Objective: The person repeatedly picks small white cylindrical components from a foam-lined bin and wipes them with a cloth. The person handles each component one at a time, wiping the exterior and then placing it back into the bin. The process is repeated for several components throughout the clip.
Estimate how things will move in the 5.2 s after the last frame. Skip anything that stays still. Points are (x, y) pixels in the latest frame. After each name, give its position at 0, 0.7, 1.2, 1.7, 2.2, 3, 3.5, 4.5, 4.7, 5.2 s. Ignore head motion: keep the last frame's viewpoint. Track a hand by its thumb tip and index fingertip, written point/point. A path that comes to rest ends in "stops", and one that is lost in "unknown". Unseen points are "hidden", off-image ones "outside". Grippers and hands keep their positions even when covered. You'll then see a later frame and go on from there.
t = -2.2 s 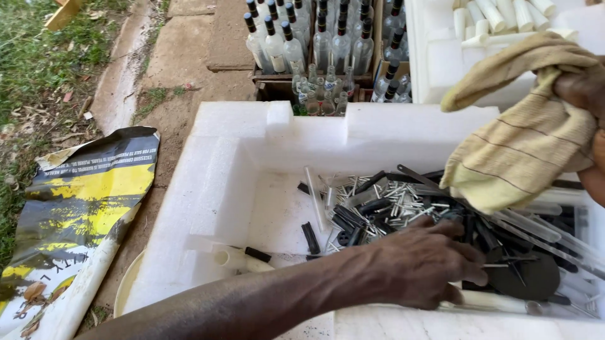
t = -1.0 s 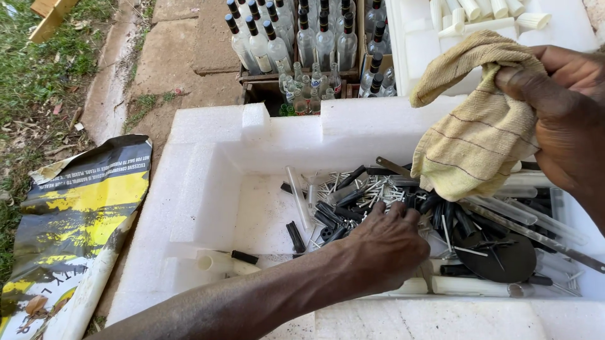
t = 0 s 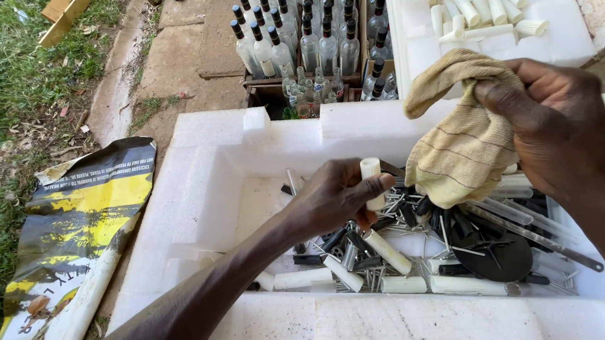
yellow striped cloth: (463, 137) (381, 158) (409, 137) (394, 157) (428, 138) (422, 132) (387, 166) (391, 154) (406, 130) (381, 166)
white ribbed plastic cylinder: (372, 183) (392, 184) (408, 184) (397, 175) (386, 167) (394, 157) (394, 168) (392, 186) (409, 156) (408, 160)
left hand: (390, 180)/(380, 198) (404, 212)/(405, 178) (421, 217)/(406, 157) (393, 206)/(379, 168) (398, 196)/(383, 140) (409, 193)/(389, 125) (395, 171)/(377, 123) (401, 199)/(390, 157) (421, 186)/(397, 134) (397, 204)/(382, 171)
right hand: (483, 88)/(471, 81) (380, 165)/(378, 141) (409, 131)/(417, 162) (373, 180)/(361, 155) (428, 122)/(421, 146) (427, 126)/(422, 112) (401, 161)/(374, 186) (389, 172)/(369, 159) (417, 137)/(383, 135) (384, 182)/(361, 159)

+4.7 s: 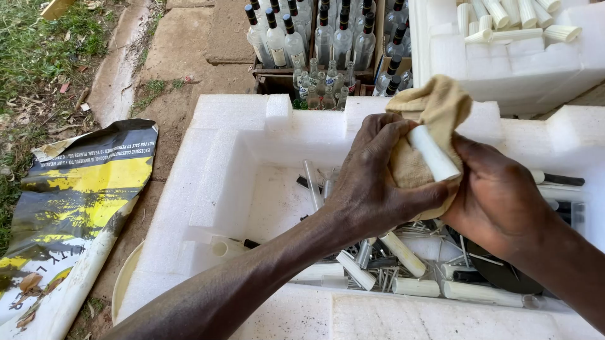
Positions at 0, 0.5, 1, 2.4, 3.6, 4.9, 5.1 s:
yellow striped cloth: (430, 127) (402, 163) (428, 127) (426, 150) (454, 148) (436, 171) (454, 152)
white ribbed plastic cylinder: (433, 154) (432, 158) (431, 162) (433, 188) (447, 178) (417, 158) (441, 179)
left hand: (447, 186)/(422, 130) (415, 203)/(399, 168) (440, 193)/(421, 134) (442, 205)/(435, 152) (452, 215)/(439, 146) (437, 193)/(425, 131) (449, 213)/(438, 147)
right hand: (442, 135)/(404, 130) (404, 180)/(380, 155) (427, 139)/(399, 136) (425, 168)/(405, 149) (448, 151)/(420, 153) (436, 177)/(408, 162) (451, 144)/(415, 152)

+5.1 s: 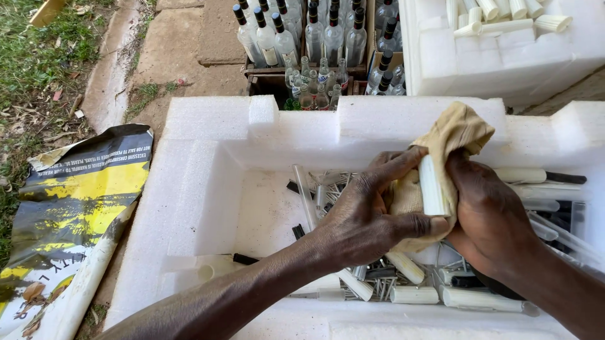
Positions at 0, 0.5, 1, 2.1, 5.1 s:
yellow striped cloth: (446, 156) (415, 185) (445, 169) (403, 197) (498, 146)
white ribbed plastic cylinder: (432, 186) (430, 186) (429, 186) (366, 122) hidden
left hand: (440, 222)/(429, 152) (418, 205)/(415, 143) (437, 225)/(432, 160) (385, 146)/(355, 95) (397, 263)/(414, 253)
right hand: (442, 148)/(407, 156) (409, 194)/(393, 189) (438, 157)/(420, 173) (390, 194)/(375, 195) (519, 139)/(529, 122)

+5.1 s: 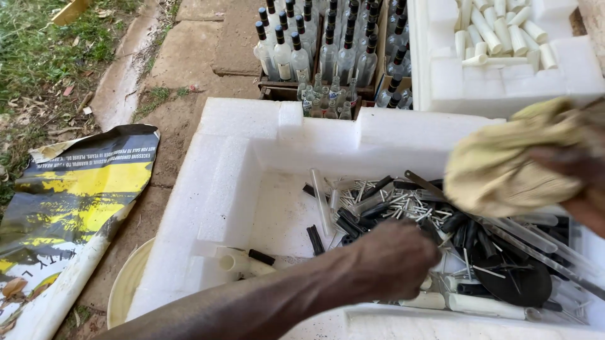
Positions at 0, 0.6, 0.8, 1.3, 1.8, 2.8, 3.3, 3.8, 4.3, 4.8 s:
yellow striped cloth: (510, 165) (491, 193) (470, 187) (434, 193) (443, 194) (423, 204) (464, 191) (436, 181) (465, 175) (464, 180)
white ribbed plastic cylinder: hidden (408, 203) (402, 191) (406, 189) (421, 206) (418, 150) (451, 182) (451, 185) (451, 188) (444, 201)
left hand: (409, 271)/(425, 263) (412, 222)/(419, 187) (420, 194)/(412, 161) (419, 232)/(406, 171) (434, 242)/(423, 187) (438, 187)/(408, 126) (460, 232)/(449, 136) (425, 212)/(412, 128) (468, 241)/(437, 117) (467, 237)/(434, 123)
right hand: (531, 159)/(539, 146) (486, 163)/(471, 156) (447, 166)/(446, 173) (423, 171)/(396, 179) (425, 188)/(414, 169) (462, 179)/(417, 156) (467, 145)/(429, 148) (415, 222)/(431, 139) (465, 140)/(420, 150) (441, 178)/(421, 167)

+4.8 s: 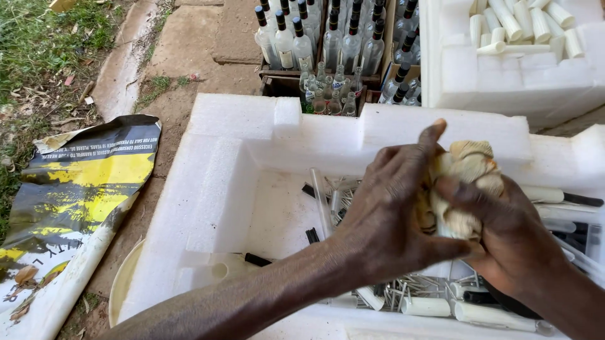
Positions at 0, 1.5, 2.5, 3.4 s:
yellow striped cloth: (465, 184) (463, 165) (452, 175) (446, 189)
white ribbed plastic cylinder: (442, 210) (446, 227) (449, 195) (412, 167)
left hand: (467, 248)/(434, 120) (463, 257)/(453, 134) (468, 237)/(426, 117) (427, 222)/(415, 99)
right hand: (440, 182)/(420, 168) (433, 181)/(423, 166) (443, 171)/(421, 157) (425, 195)/(403, 164)

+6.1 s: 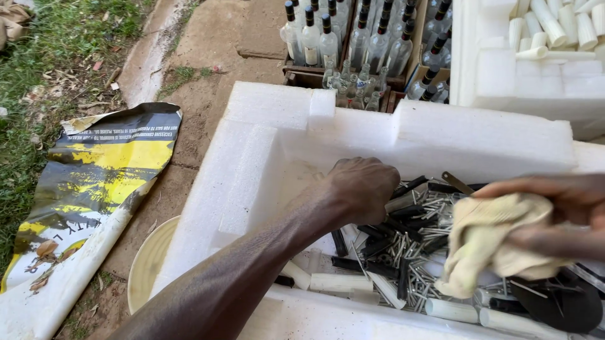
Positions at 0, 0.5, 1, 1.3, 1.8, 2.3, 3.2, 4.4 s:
yellow striped cloth: (493, 241) (506, 228) (519, 215) (520, 217) (514, 204) (468, 202) (490, 191) (479, 220)
white plastic cylinder: (386, 290) (393, 292) (401, 294) (417, 261) (449, 199) (452, 199) (459, 200) (441, 176)
left hand: (367, 203)/(374, 205) (406, 268)/(406, 278) (380, 282)/(369, 287) (388, 292)/(386, 290) (452, 221)/(467, 183) (454, 233)/(455, 191) (469, 227)/(467, 173) (449, 223)/(447, 152)

